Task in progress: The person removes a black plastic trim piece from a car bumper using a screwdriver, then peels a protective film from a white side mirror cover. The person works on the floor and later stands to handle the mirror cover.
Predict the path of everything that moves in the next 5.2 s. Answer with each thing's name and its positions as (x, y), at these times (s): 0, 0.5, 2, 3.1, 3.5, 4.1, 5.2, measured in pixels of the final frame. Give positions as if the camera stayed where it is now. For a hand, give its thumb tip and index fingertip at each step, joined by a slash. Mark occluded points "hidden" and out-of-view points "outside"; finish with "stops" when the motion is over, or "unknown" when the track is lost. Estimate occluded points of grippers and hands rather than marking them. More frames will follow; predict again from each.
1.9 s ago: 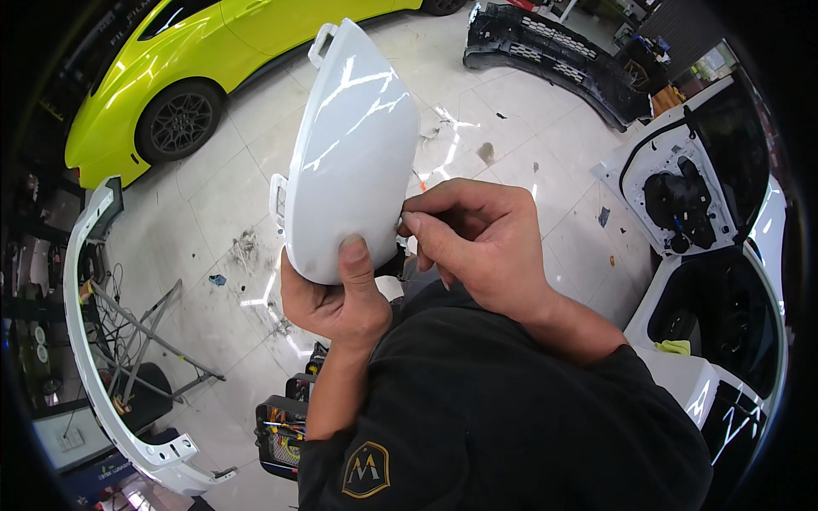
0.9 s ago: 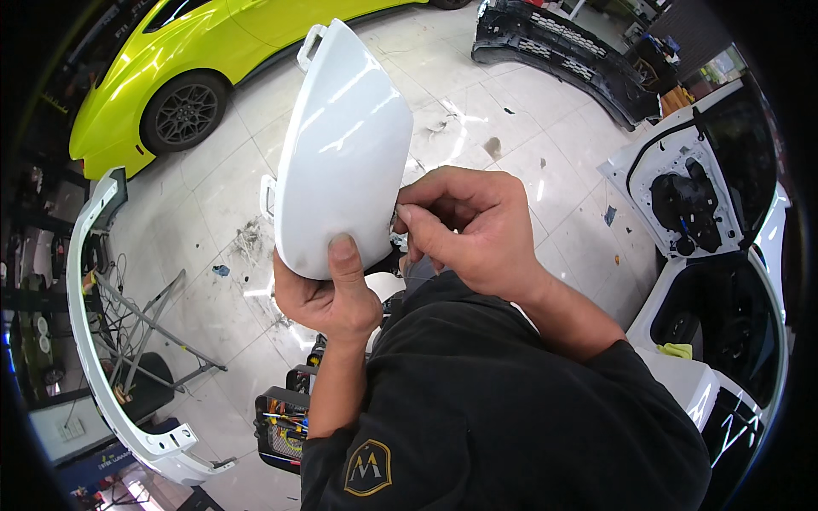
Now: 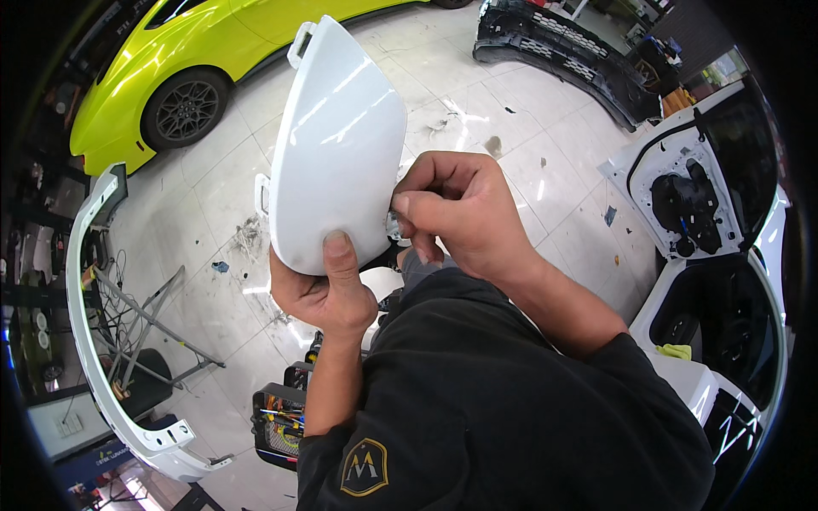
long white bumper trim panel: (336, 164) (323, 160) (285, 161) (273, 168) (277, 171) (279, 171) (187, 141)
dark vinyl wrap film: (390, 249) (377, 246) (352, 245) (337, 253) (341, 251) (352, 242) (292, 165)
left hand: (333, 233)/(302, 196) (316, 227)/(293, 192) (265, 235)/(254, 202) (249, 244)/(240, 210) (254, 242)/(243, 209) (259, 249)/(248, 216) (171, 171)/(170, 159)
right hand: (400, 203)/(402, 209) (386, 212)/(379, 207) (362, 208)/(357, 200) (343, 208)/(327, 205) (349, 210)/(337, 209) (347, 199)/(348, 207) (338, 157)/(350, 163)

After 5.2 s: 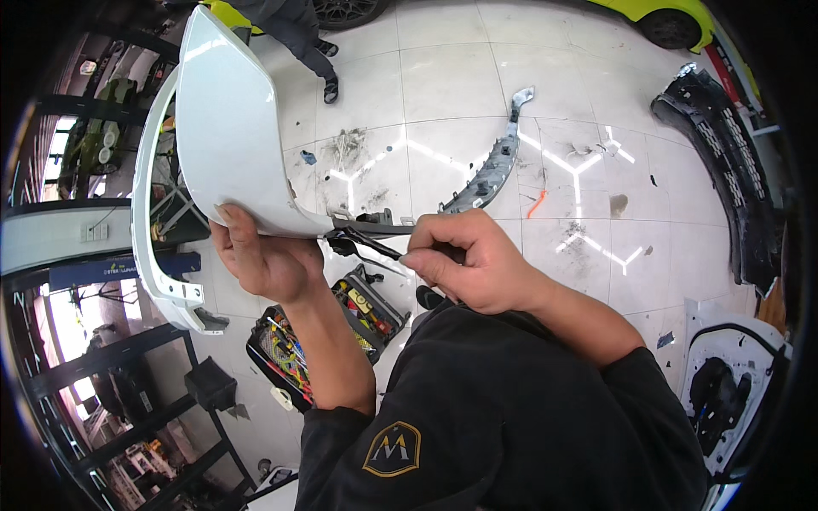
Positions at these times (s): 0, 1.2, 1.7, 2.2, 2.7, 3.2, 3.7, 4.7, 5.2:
long white bumper trim panel: (245, 160) (402, 135) (417, 144) (420, 162) (424, 164) (414, 148) (402, 130) (383, 61) (433, 96)
dark vinyl wrap film: (358, 241) (457, 218) (461, 218) (456, 234) (461, 244) (444, 221) (457, 180) (404, 107) (447, 150)
left hand: (216, 212)/(225, 174) (358, 162)/(359, 132) (385, 179)/(378, 147) (390, 202)/(379, 167) (386, 216)/(373, 175) (376, 189)/(358, 150) (350, 108)/(352, 91) outside (443, 126)/(457, 164)
right hand: (410, 261)/(421, 270) (473, 230)/(492, 243) (467, 229)/(487, 216) (472, 240)/(494, 242) (474, 243)/(491, 239) (451, 230)/(482, 233) (472, 173)/(495, 196) (341, 15)/(344, 18) (461, 63)/(421, 45)

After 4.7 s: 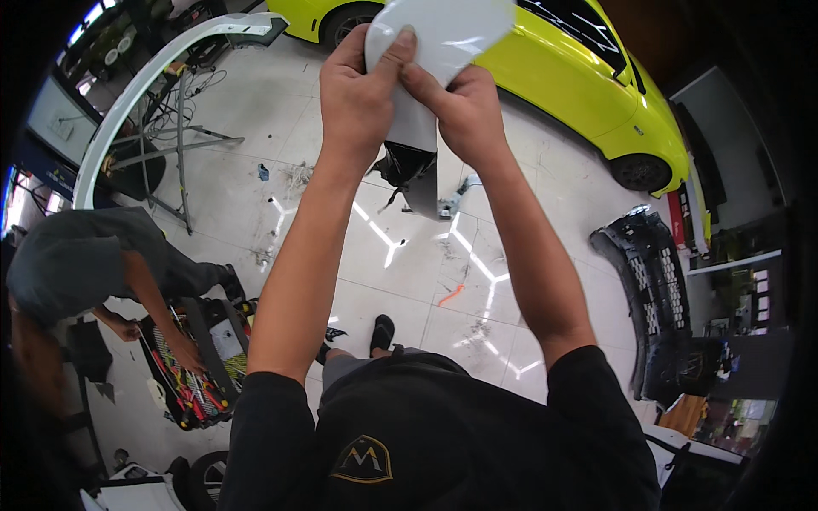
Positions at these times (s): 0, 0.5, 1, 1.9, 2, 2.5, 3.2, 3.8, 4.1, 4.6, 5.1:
long white bumper trim panel: (413, 121) (439, 165) (473, 243) (462, 254) (479, 226) (389, 214) (111, 188) (122, 286) (131, 342) (137, 316) (159, 301)
dark vinyl wrap film: (408, 164) (416, 214) (434, 282) (411, 249) (427, 232) (348, 241) (134, 189) (139, 292) (148, 344) (155, 323) (142, 354)
small torn scrap of dark film: hidden hidden hidden (361, 332) (344, 347) hidden hidden hidden hidden hidden hidden
left hand: (395, 35)/(395, 35) (424, 193)/(417, 229) (424, 266)/(426, 286) (358, 325)/(364, 325) (345, 339)/(344, 338) (379, 335)/(347, 284) (141, 195)/(175, 171) (102, 341)/(71, 336) (83, 358)/(39, 337) (79, 365)/(51, 354) (77, 393)/(64, 360)
right hand: (412, 70)/(403, 71) (477, 152)/(449, 124) (435, 250)/(435, 227) (502, 242)/(507, 206) (558, 189)/(557, 136) (430, 159)/(410, 111) (335, 242)/(313, 193) (257, 343)/(278, 323) (237, 370)/(257, 349) (241, 357)/(266, 335) (263, 343)/(289, 328)

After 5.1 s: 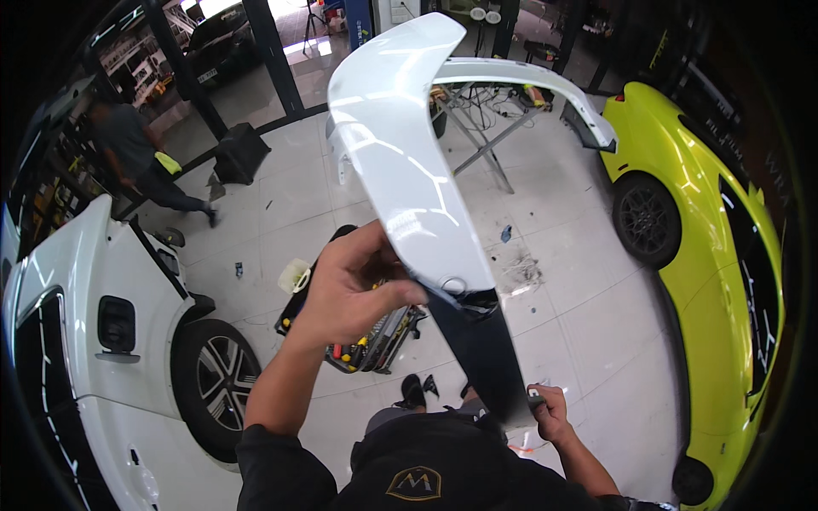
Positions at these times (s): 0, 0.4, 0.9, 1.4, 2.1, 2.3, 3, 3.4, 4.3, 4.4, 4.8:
long white bumper trim panel: (458, 275) (494, 201) (399, 201) (413, 225) (415, 229) (422, 226) (469, 203) (459, 207) (463, 203) (466, 198) (457, 209)
dark vinyl wrap film: (470, 326) (520, 259) (414, 265) (427, 300) (421, 303) (425, 301) (495, 265) (450, 291) (456, 282) (457, 277) (444, 290)
left hand: (429, 294)/(420, 230) (466, 262)/(416, 221) (245, 261)/(270, 276) (221, 283)/(259, 254) (244, 260)/(252, 290) (253, 255)/(257, 284) (233, 283)/(284, 281) (240, 274)/(285, 300) (268, 235)/(280, 284) (261, 247)/(283, 291) (234, 246)/(289, 284)
right hand: (534, 408)/(535, 406) (577, 353)/(553, 365) (540, 346)/(522, 356) (545, 370)/(525, 375) (535, 376)/(517, 380) (534, 377)/(513, 381) (552, 370)/(530, 379) (547, 371)/(523, 374) (547, 372)/(529, 377) stops

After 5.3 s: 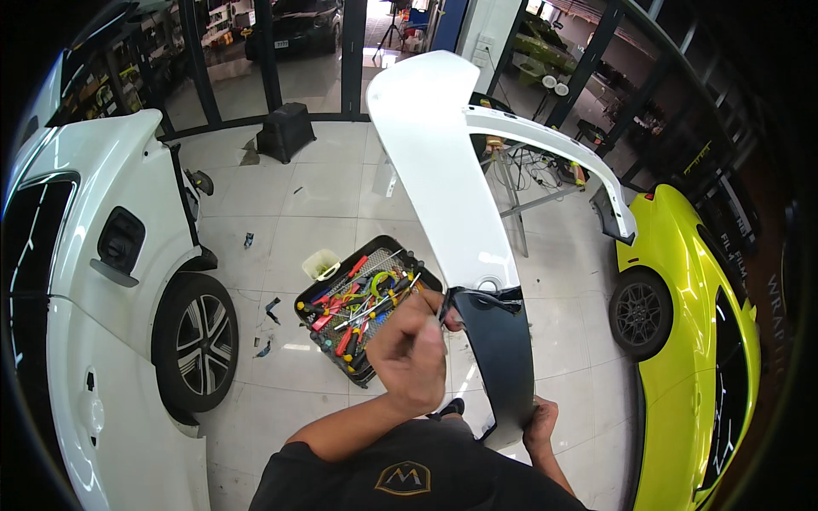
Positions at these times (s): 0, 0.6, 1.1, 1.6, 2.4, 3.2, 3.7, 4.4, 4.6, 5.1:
long white bumper trim panel: (482, 271) (485, 239) (483, 268) (486, 295) (490, 279) (455, 286) (464, 314) (484, 331) (482, 335) (518, 348)
dark vinyl wrap film: (493, 322) (495, 288) (499, 319) (496, 336) (498, 318) (495, 344) (505, 362) (505, 386) (500, 390) (539, 406)
left hand: (427, 318)/(437, 331) (487, 300)/(455, 249) (462, 290)/(452, 292) (449, 342)/(435, 337) (491, 342)/(455, 295) (489, 354)/(478, 346) (510, 419)/(502, 409) (520, 474)/(516, 462) (529, 480)/(518, 471) (528, 428)/(529, 417)
right hand: (535, 404)/(522, 399) (539, 394)/(517, 397) (531, 370)/(511, 350) (460, 200)/(447, 189) (481, 184)/(472, 177) (455, 197)/(447, 190) (458, 192)/(451, 188) (460, 178)/(455, 183) (458, 174)/(453, 172) (504, 184)/(487, 184)

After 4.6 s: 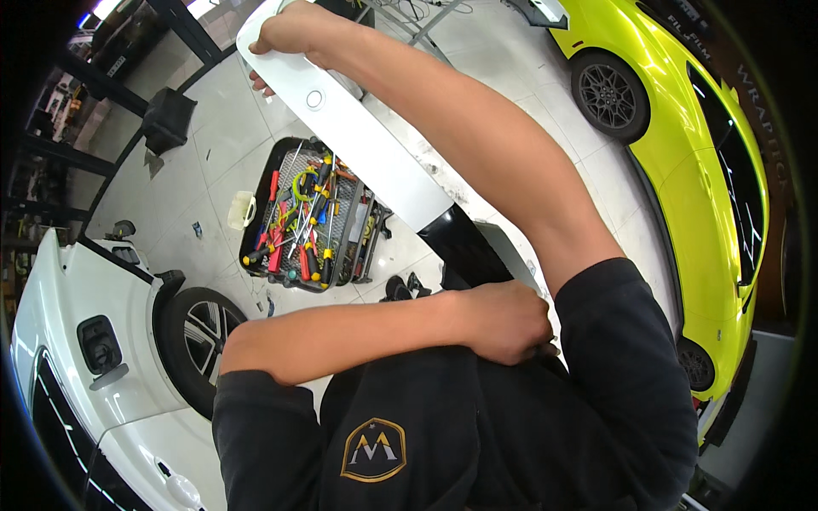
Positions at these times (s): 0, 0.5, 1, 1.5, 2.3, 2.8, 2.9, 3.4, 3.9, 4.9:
long white bumper trim panel: (406, 189) (447, 189) (303, 153) (345, 199) (362, 145) (388, 140) (403, 130) (431, 97) (327, 175) (434, 302)
dark vinyl wrap film: (463, 245) (464, 306) (358, 230) (377, 315) (430, 213) (441, 207) (454, 209) (467, 186) (445, 237) (466, 304)
left hand: (545, 353)/(530, 341) (439, 367)/(460, 321) (222, 235)/(313, 168) (260, 419)/(339, 310) (531, 323)/(496, 311) (542, 337)/(514, 326) (535, 336)/(511, 322) (370, 266)/(356, 251) (347, 174)/(396, 138) (435, 315)/(429, 304)
right hand: (256, 44)/(256, 45) (294, 14)/(285, 28) (419, 230)/(381, 211) (362, 216)/(333, 196) (311, 123)/(313, 122) (315, 94)/(320, 96) (330, 77)/(335, 80) (364, 38)/(365, 52) (401, 150)/(441, 131) (472, 304)/(496, 306)

